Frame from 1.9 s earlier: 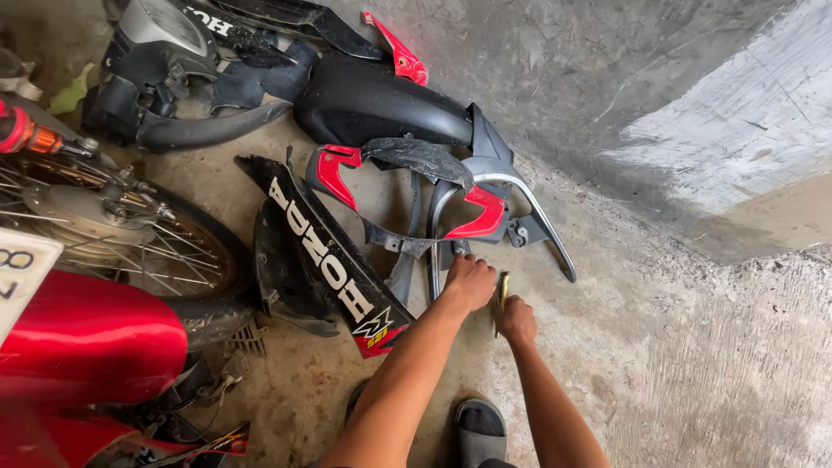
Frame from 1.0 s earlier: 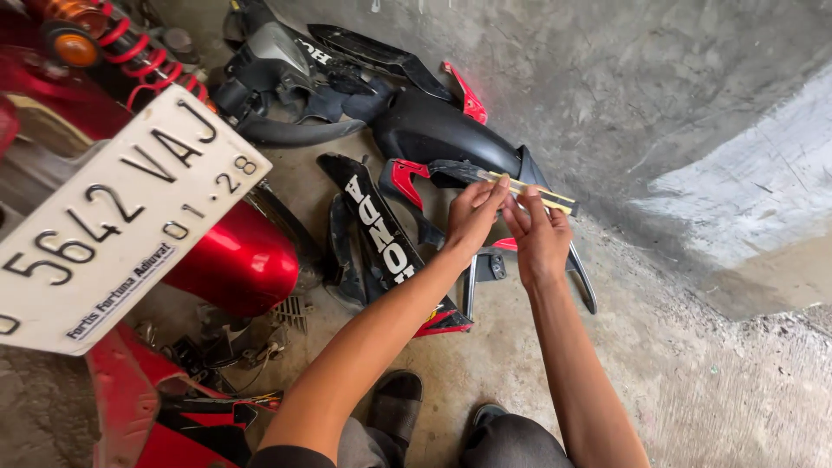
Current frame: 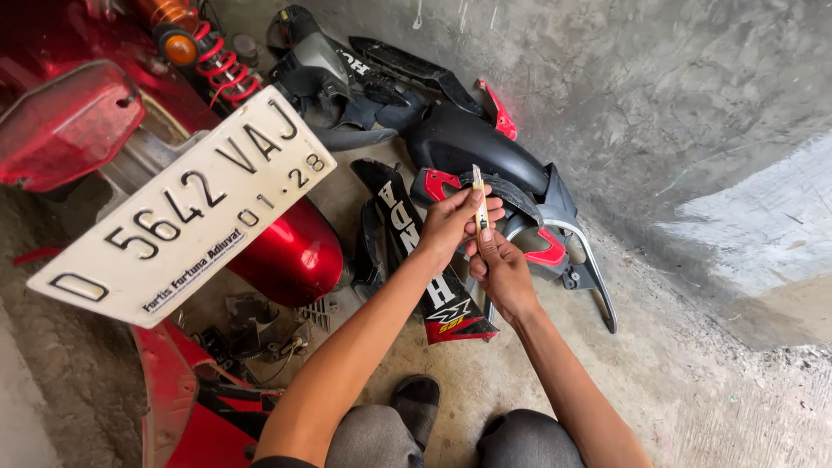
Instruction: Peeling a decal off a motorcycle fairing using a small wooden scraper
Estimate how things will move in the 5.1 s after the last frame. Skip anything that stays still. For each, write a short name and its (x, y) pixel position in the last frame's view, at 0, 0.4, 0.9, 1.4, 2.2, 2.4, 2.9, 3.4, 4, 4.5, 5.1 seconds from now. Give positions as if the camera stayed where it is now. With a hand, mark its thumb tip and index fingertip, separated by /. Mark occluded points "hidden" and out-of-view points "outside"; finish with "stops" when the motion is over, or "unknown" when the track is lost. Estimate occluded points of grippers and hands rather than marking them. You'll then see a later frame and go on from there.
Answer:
yellow utility knife (scraper): (481, 211) (512, 223) (507, 240) (480, 265) (484, 265) (484, 263) (505, 262) (589, 268) (594, 266) (600, 303) (607, 301)
long black HONDA fairing panel with red tip: (412, 248) (412, 248) (412, 248) (432, 260) (433, 259) (435, 260) (441, 263) (496, 261) (528, 280) (554, 316) (555, 307)
left hand: (480, 190)/(487, 186) (518, 210)/(521, 207) (513, 229)/(518, 222) (444, 278)/(443, 243) (465, 285)/(446, 245) (468, 282)/(462, 252) (412, 293)/(475, 246) (479, 278)/(534, 246) (543, 304)/(574, 253) (519, 332)/(576, 282) (550, 340)/(535, 285)
right hand: (486, 227)/(467, 231) (520, 238)/(493, 254) (505, 246)/(486, 259) (468, 290)/(482, 297) (458, 301)/(477, 293) (459, 299)/(478, 292) (478, 301)/(502, 297) (556, 312)/(587, 293) (566, 328)/(607, 272) (593, 349)/(614, 296) (577, 333)/(628, 292)

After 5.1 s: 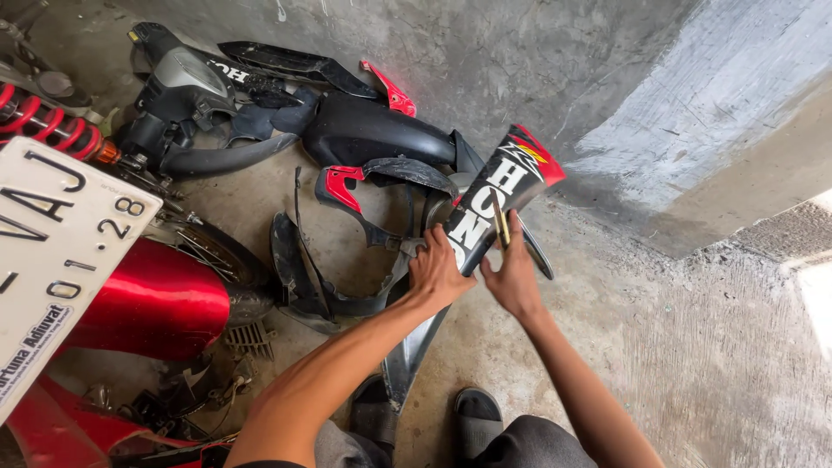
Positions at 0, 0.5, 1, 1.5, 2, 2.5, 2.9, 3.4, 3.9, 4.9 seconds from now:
yellow utility knife (scraper): (502, 224) (478, 238) (535, 297) (559, 309) (572, 336) (561, 335) (554, 337) (543, 343) (490, 361) (485, 369)
long black HONDA fairing panel with red tip: (463, 244) (437, 245) (501, 297) (522, 305) (535, 316) (528, 318) (527, 321) (534, 327) (529, 315) (529, 315)
left hand: (468, 276)/(439, 229) (443, 274)/(412, 239) (497, 324)/(477, 288) (514, 324)/(503, 294) (527, 333)/(520, 304) (523, 347)/(512, 305) (514, 352)/(511, 306) (451, 348)/(489, 314) (465, 381)/(492, 321) (474, 370)/(481, 331)
right hand: (485, 263)/(516, 209) (436, 267)/(468, 258) (497, 313)/(523, 313) (527, 318)/(549, 322) (548, 340)/(558, 346) (536, 341)/(546, 347) (529, 342)/(537, 347) (536, 353)/(533, 350) (494, 389)/(500, 363) (490, 397)/(489, 368)

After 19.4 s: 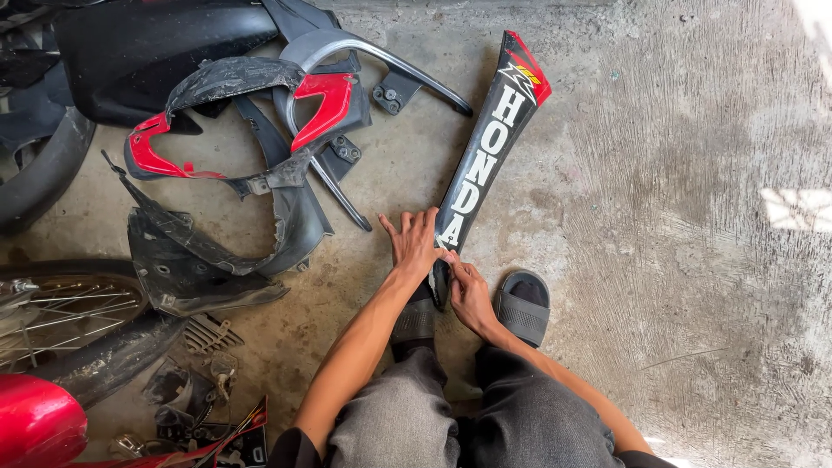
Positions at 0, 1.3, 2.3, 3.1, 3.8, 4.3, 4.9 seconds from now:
right hand: (457, 280)/(451, 253) (456, 281)/(450, 252) (466, 265)/(452, 240) (461, 271)/(449, 245) (456, 274)/(446, 247) stops

